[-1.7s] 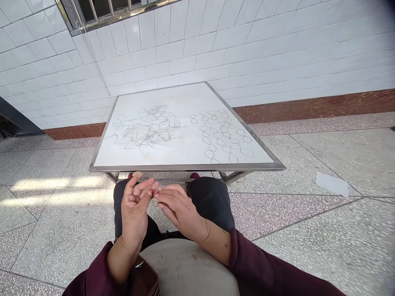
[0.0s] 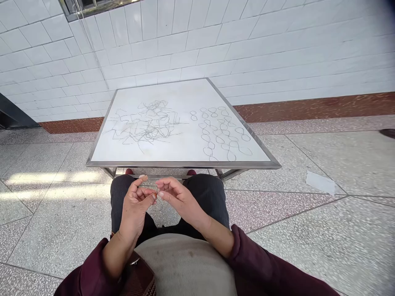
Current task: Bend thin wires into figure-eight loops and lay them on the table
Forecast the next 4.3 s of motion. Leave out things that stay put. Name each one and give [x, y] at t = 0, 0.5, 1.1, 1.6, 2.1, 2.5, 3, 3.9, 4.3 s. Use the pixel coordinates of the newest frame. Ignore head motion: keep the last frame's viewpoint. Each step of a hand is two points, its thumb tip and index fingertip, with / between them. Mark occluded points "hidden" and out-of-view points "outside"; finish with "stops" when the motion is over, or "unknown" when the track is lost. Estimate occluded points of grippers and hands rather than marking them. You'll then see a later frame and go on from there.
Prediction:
thin metal wire: [157, 195] [159, 197] [160, 195] [159, 197] [160, 200] [161, 206] [163, 210] [161, 212] [161, 208]
left hand: [156, 192]/[147, 178] [160, 196]/[151, 181] [159, 197]/[154, 182] [161, 199]/[155, 182] [163, 200]/[159, 186] [163, 203]/[152, 183] [167, 206]/[156, 185] [164, 207]/[155, 186] [162, 205]/[154, 186]
right hand: [158, 192]/[156, 185] [162, 187]/[153, 188] [162, 184]/[157, 185] [160, 186]/[154, 189] [161, 187]/[154, 189] [164, 200]/[150, 191] [165, 204]/[152, 198] [165, 194]/[162, 198] [163, 191]/[163, 196]

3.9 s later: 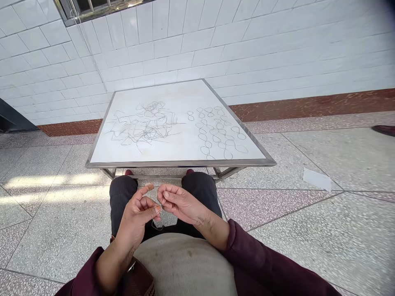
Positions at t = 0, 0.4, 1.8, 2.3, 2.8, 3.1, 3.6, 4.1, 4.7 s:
thin metal wire: [160, 210] [159, 207] [156, 201] [155, 202] [151, 194] [149, 200] stops
left hand: [162, 205]/[153, 186] [160, 203]/[152, 185] [159, 204]/[150, 185] [159, 205]/[151, 186] [150, 196]/[143, 182] [148, 195]/[141, 182] [149, 195]/[142, 183] [147, 193]/[142, 182] [147, 192]/[142, 184]
right hand: [163, 192]/[160, 196] [161, 189]/[161, 195] [160, 191]/[157, 190] [157, 194]/[150, 195] [155, 191]/[153, 188] [148, 208]/[147, 195] [153, 204]/[146, 201] [154, 200]/[147, 200] [155, 201]/[150, 204]

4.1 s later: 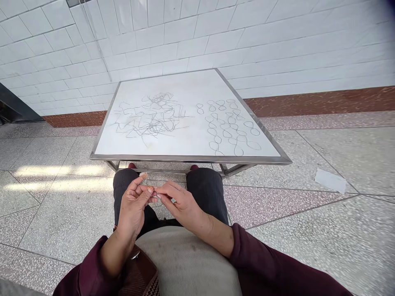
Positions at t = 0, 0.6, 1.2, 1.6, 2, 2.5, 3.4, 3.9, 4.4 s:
left hand: [153, 187]/[148, 176] [152, 186]/[148, 177] [154, 188]/[149, 177] [154, 188]/[150, 178] [155, 190]/[151, 179] [154, 190]/[148, 178] [153, 188]/[150, 179] [155, 189]/[151, 180] [158, 194]/[152, 181]
right hand: [160, 194]/[152, 194] [160, 195]/[155, 197] [162, 196]/[156, 187] [162, 194]/[158, 188] [162, 195]/[155, 195] [157, 196]/[160, 187] [158, 192]/[157, 189] stops

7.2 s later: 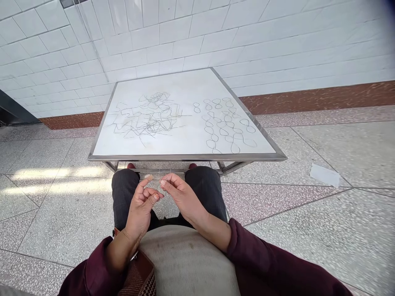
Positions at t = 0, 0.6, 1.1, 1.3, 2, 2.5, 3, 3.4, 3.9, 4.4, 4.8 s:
thin metal wire: [159, 186] [156, 189] [153, 190] [154, 191] [154, 191] [152, 189] [152, 190] [152, 191] [153, 194] [156, 190] [156, 190]
left hand: [158, 193]/[152, 178] [156, 191]/[152, 179] [153, 189]/[150, 178] [153, 188]/[152, 178] [154, 190]/[152, 180] [146, 185]/[143, 177] [145, 183]/[140, 175] [146, 183]/[140, 174] [146, 184]/[141, 174] [154, 189]/[148, 175] [153, 189]/[148, 176]
right hand: [160, 180]/[161, 184] [156, 187]/[156, 190] [155, 190]/[154, 190] [155, 192]/[156, 188] [155, 191]/[157, 188] [156, 191]/[158, 195] [158, 190]/[157, 194] [158, 191]/[159, 195] [158, 194]/[160, 196] [158, 190]/[154, 187] [159, 189]/[156, 188]

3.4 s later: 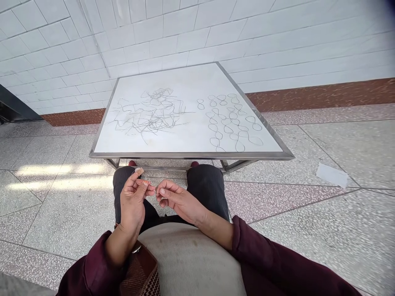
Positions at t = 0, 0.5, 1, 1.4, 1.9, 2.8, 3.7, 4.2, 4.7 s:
thin metal wire: [154, 189] [154, 192] [158, 188] [157, 188] [156, 187] [157, 184] [158, 189] [158, 188] [161, 184]
left hand: [148, 181]/[142, 171] [148, 182]/[143, 171] [156, 187]/[150, 173] [155, 187]/[150, 174] [152, 185]/[150, 176] [149, 184]/[143, 173] [158, 190]/[149, 171] [156, 191]/[150, 171] [160, 185]/[150, 168]
right hand: [160, 189]/[161, 193] [160, 192]/[162, 194] [160, 188]/[156, 185] [161, 187]/[158, 186] [162, 187]/[157, 186] [163, 183]/[164, 186] [163, 185]/[160, 188] [160, 188]/[158, 187] [161, 181]/[162, 183]

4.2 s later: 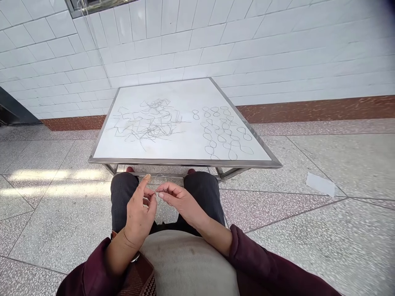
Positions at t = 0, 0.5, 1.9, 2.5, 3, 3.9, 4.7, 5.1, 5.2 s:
left hand: [155, 195]/[149, 175] [158, 189]/[149, 173] [159, 190]/[152, 177] [157, 190]/[152, 177] [156, 190]/[151, 179] [155, 190]/[149, 179] [158, 192]/[155, 181] [155, 188]/[154, 182] [154, 187]/[153, 181]
right hand: [158, 192]/[157, 191] [159, 186]/[160, 188] [160, 188]/[160, 192] [162, 189]/[157, 193] [160, 190]/[156, 195] [158, 192]/[154, 197] [158, 185]/[160, 187] stops

